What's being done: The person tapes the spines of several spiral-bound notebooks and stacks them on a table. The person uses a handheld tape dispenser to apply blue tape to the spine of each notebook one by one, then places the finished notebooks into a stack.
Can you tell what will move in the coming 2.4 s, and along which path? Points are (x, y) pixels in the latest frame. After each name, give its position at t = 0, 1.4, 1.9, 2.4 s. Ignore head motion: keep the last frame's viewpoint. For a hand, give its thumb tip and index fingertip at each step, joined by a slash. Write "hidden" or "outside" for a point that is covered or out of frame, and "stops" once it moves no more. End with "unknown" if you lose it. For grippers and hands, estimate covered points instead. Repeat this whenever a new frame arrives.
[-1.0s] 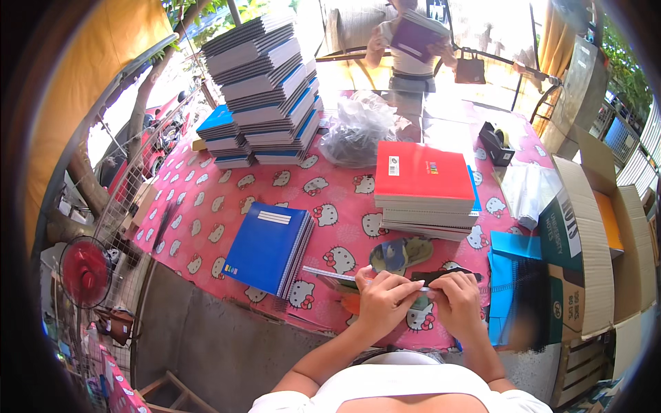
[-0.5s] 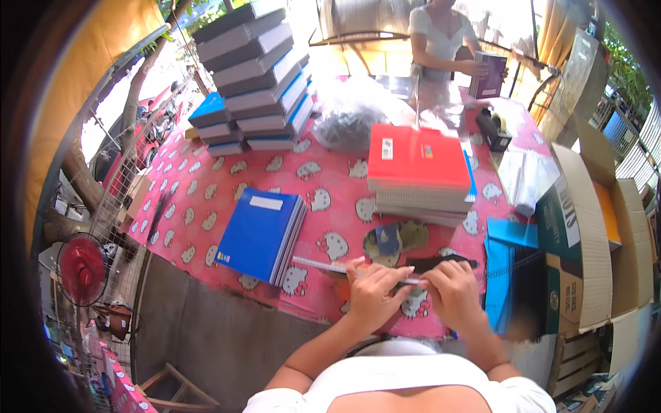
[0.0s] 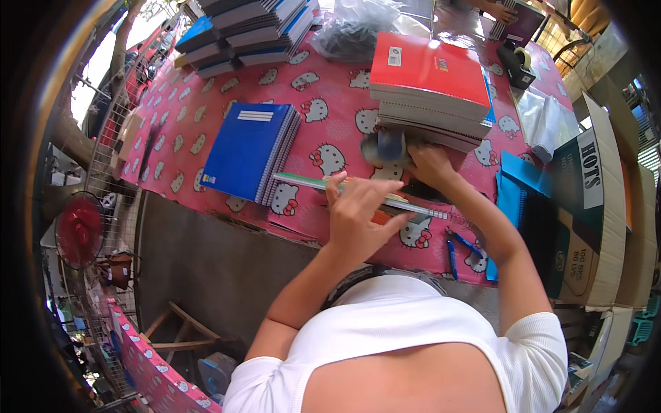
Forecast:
blue and grey slipper: (389, 148) (406, 157) (413, 145) (423, 134)
left hand: (407, 216)/(399, 197) (364, 184)/(341, 171) (362, 186)/(342, 170) (354, 186)/(339, 165)
right hand: (409, 169)/(409, 146) (409, 182)/(403, 150) (408, 168)/(401, 142) (395, 167)/(375, 140)

